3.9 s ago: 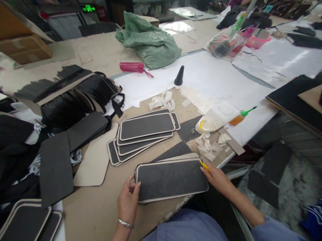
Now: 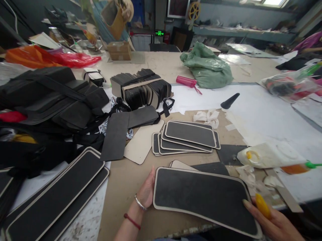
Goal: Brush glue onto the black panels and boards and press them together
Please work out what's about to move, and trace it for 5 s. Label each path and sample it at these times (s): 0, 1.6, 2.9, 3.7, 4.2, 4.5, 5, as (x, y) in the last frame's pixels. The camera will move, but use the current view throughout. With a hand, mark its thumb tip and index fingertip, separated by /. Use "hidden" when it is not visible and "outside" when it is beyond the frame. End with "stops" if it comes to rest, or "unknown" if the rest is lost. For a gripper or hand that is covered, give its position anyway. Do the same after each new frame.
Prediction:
black rounded panel: (202, 197) (185, 190) (131, 195) (128, 196) stops
beige rounded board: (202, 197) (185, 190) (131, 195) (128, 196) stops
yellow-handled glue brush: (263, 206) (228, 196) (163, 176) (172, 164) (132, 206) (116, 204) (101, 207)
left hand: (158, 168)/(169, 173) (162, 177)/(161, 175) (90, 206)/(95, 199) (96, 209)/(96, 205) outside/(112, 205) (116, 227)/(107, 205) (100, 212)/(102, 199)
right hand: (240, 204)/(240, 207) (217, 193)/(220, 202) (157, 179)/(161, 186) (164, 165)/(169, 170) (127, 207)/(121, 210) (101, 224)/(95, 217) (134, 191)/(127, 179)

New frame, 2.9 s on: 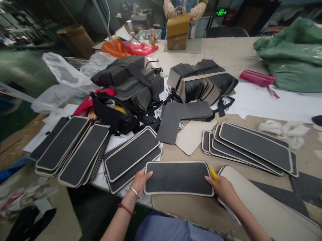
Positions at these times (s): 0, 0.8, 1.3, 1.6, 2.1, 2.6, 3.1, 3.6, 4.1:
yellow-handled glue brush: (215, 176) (231, 169) (192, 189) (175, 180) (159, 177) (160, 179) (140, 183) (140, 187) (143, 188)
left hand: (155, 173)/(155, 168) (156, 176)/(154, 173) (180, 213)/(175, 180) (176, 198)/(164, 177) (159, 180)/(159, 171) (160, 181)/(161, 169) (145, 181)/(146, 174) (143, 185)/(144, 176) (146, 187)/(145, 178)
right hand: (207, 175)/(211, 184) (222, 167)/(224, 173) (188, 188)/(180, 187) (167, 190)/(160, 182) (184, 176)/(180, 164) (186, 170)/(184, 159) (173, 172)/(173, 158) (153, 187)/(148, 173) (165, 180)/(159, 168)

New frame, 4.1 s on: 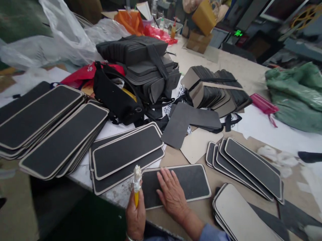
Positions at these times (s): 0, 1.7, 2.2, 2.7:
black rounded panel: (175, 185) hidden (162, 168) (143, 168)
beige rounded board: (175, 185) hidden (162, 168) (143, 168)
yellow-handled glue brush: (136, 193) hidden (103, 165) (80, 167)
right hand: (163, 187)/(159, 173) (251, 109)/(254, 103) (191, 154)/(195, 163) (175, 152)/(171, 154)

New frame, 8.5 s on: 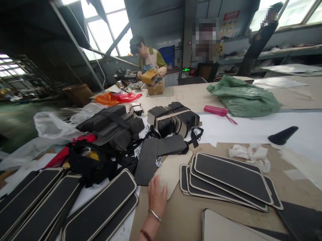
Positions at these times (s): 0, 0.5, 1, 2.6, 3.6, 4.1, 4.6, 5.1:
yellow-handled glue brush: hidden hidden (281, 239) (196, 209) outside outside (183, 234) outside
black rounded panel: (146, 161) (148, 155) hidden (164, 232) stops
left hand: (163, 186)/(161, 177) (147, 170)/(151, 162) unknown

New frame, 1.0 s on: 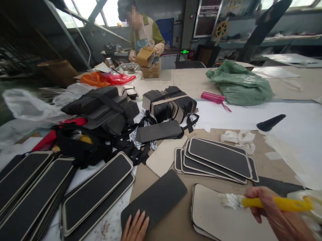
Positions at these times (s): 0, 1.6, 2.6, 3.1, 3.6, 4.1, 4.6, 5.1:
yellow-handled glue brush: (262, 203) (190, 184) outside (252, 209) (177, 204) (131, 217) (131, 239) (172, 208)
right hand: (260, 190)/(248, 201) (184, 182)/(187, 181) outside unknown

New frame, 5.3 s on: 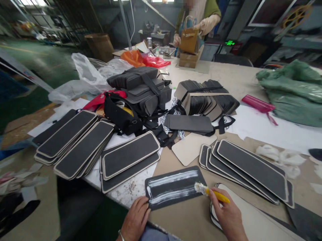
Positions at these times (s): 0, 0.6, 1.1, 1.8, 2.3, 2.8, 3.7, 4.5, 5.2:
yellow-handled glue brush: (212, 193) (209, 197) (193, 210) (186, 189) (175, 184) (166, 180) (162, 194) (204, 195) (194, 189)
black rounded panel: (176, 187) (176, 187) (176, 189) (171, 189) (160, 180) (175, 183) (176, 185) (168, 188) (164, 191)
left hand: (148, 209)/(151, 207) (145, 189)/(146, 186) (148, 190)/(149, 193) (144, 188)/(146, 189) (137, 182)/(139, 183) (145, 185)/(146, 192) (144, 187)/(146, 191) (142, 189)/(143, 191) (137, 192)/(137, 192)
right hand: (211, 194)/(211, 191) (205, 200)/(203, 194) (193, 209)/(189, 202) (187, 189)/(181, 187) unknown

